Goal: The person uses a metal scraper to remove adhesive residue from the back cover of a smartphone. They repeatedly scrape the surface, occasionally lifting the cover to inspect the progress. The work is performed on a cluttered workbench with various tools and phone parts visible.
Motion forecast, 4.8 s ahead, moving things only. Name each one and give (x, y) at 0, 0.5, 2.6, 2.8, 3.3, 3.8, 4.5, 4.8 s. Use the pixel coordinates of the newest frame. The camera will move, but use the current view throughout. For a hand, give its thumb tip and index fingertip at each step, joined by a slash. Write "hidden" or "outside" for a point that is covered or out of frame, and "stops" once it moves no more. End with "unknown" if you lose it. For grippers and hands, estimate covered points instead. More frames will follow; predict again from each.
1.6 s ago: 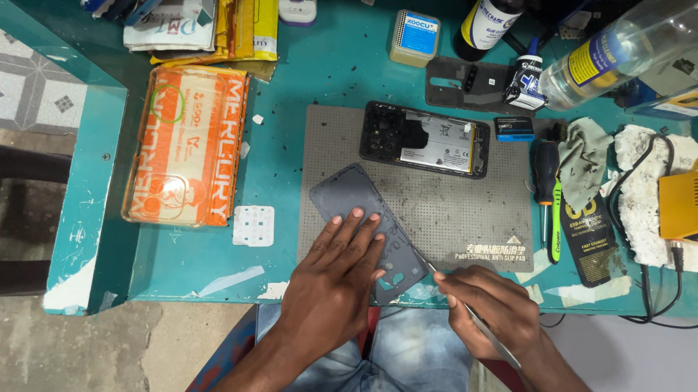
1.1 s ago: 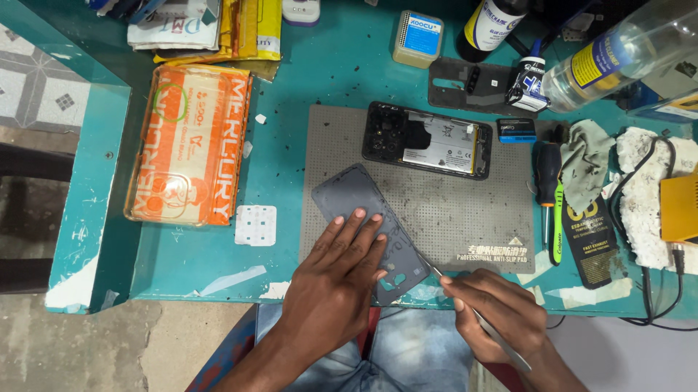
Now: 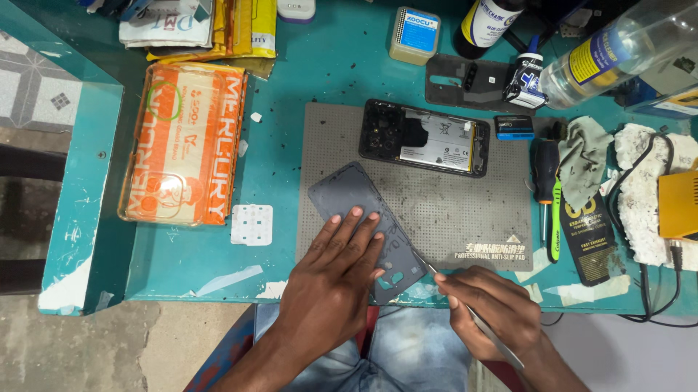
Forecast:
thin metal scraper tool: (470, 310) (465, 304) (464, 307) (463, 304) (469, 302) (463, 301) (454, 291) (464, 297)
right hand: (453, 288)/(445, 274) (447, 286)/(440, 269) (450, 287)/(439, 271) (449, 286)/(438, 269) (449, 282)/(441, 265) (447, 284)/(439, 267) (441, 276)/(432, 256) (446, 280)/(436, 260)

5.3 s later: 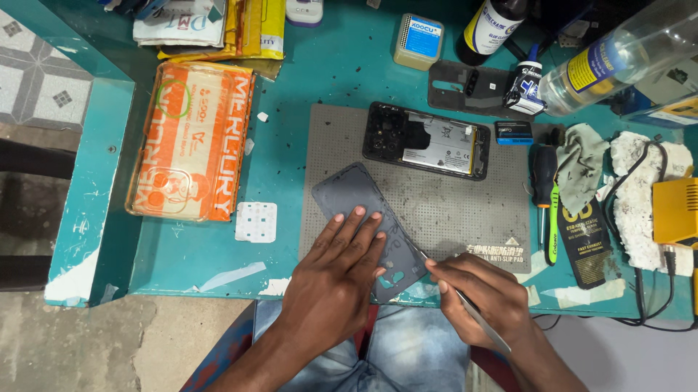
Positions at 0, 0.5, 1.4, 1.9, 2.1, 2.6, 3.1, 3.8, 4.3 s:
thin metal scraper tool: (458, 294) (449, 284) (455, 290) (449, 284) (454, 280) (455, 287) (445, 281) (449, 285) (452, 279)
right hand: (442, 278)/(434, 261) (435, 271)/(426, 248) (441, 273)/(431, 257) (434, 268)/(424, 250) (438, 267)/(428, 246) (437, 272)/(428, 254) (433, 268)/(422, 249) (432, 269)/(423, 250) (434, 263)/(426, 243)

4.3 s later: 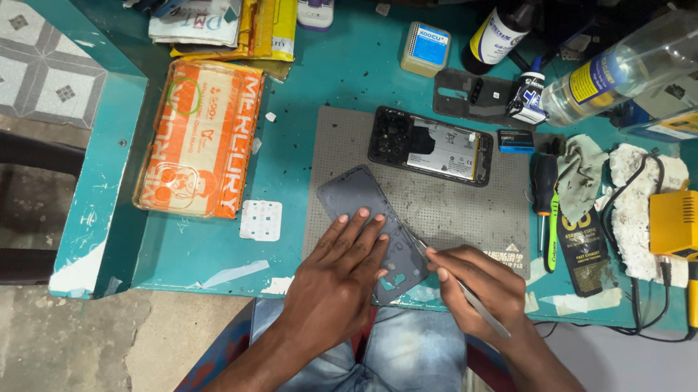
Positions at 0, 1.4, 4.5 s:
grey phone back cover: (372, 234) (374, 238) (347, 197)
left hand: (381, 275)/(383, 239) (383, 276)/(384, 241) (371, 216)/(375, 205)
right hand: (438, 266)/(431, 247) (437, 265)/(428, 247) (414, 213)/(410, 200)

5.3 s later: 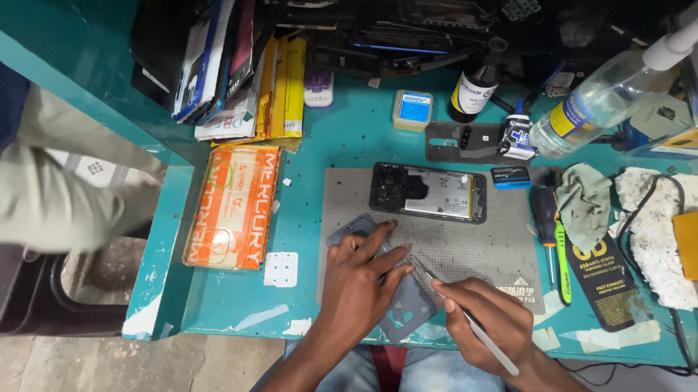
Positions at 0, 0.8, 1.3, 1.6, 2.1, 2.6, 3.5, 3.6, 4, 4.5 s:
thin metal scraper tool: (464, 314) (463, 314) (447, 310) (444, 312) (441, 309) (438, 306) (454, 309) (452, 307) (449, 309) (443, 308)
left hand: (409, 274)/(406, 249) (390, 259)/(394, 257) (385, 253)/(388, 249) (385, 253)/(389, 249) (385, 252)/(388, 247) (384, 253)/(388, 246) (381, 255)/(385, 246) stops
right hand: (449, 297)/(440, 278) (448, 300)/(439, 281) (438, 303)/(426, 283) (434, 305)/(420, 282) (431, 302)/(419, 277) (426, 297)/(414, 274) (433, 295)/(424, 278) (432, 296)/(422, 277) (431, 296)/(421, 277) (429, 298)/(416, 279)

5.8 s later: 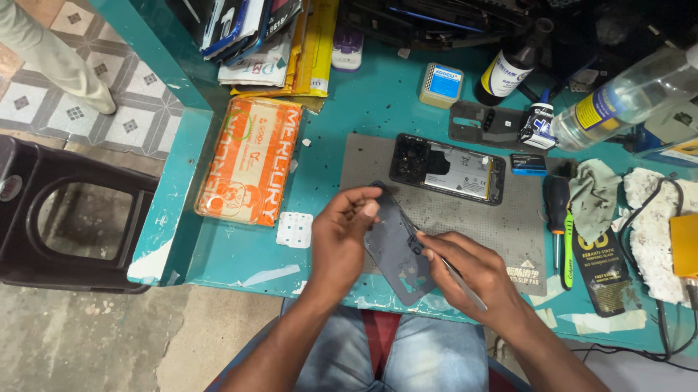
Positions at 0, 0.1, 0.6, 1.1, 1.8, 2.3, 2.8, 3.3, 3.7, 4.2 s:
thin metal scraper tool: (445, 264) (443, 261) (450, 269) (459, 272) (448, 281) (450, 290) (455, 292) (451, 300) (444, 296) (442, 294)
left hand: (376, 207)/(379, 193) (367, 207)/(369, 193) (314, 218)/(320, 207) (319, 225)/(315, 197) (364, 232)/(311, 179) (388, 292)/(382, 247) (388, 289)/(383, 237) stops
right hand: (431, 259)/(419, 234) (430, 257)/(418, 232) (435, 259)/(427, 234) (441, 257)/(436, 235) (438, 269)/(429, 246) (439, 276)/(428, 255) (448, 276)/(436, 256) (445, 288)/(434, 264) (440, 285)/(427, 259) (435, 285)/(423, 259)

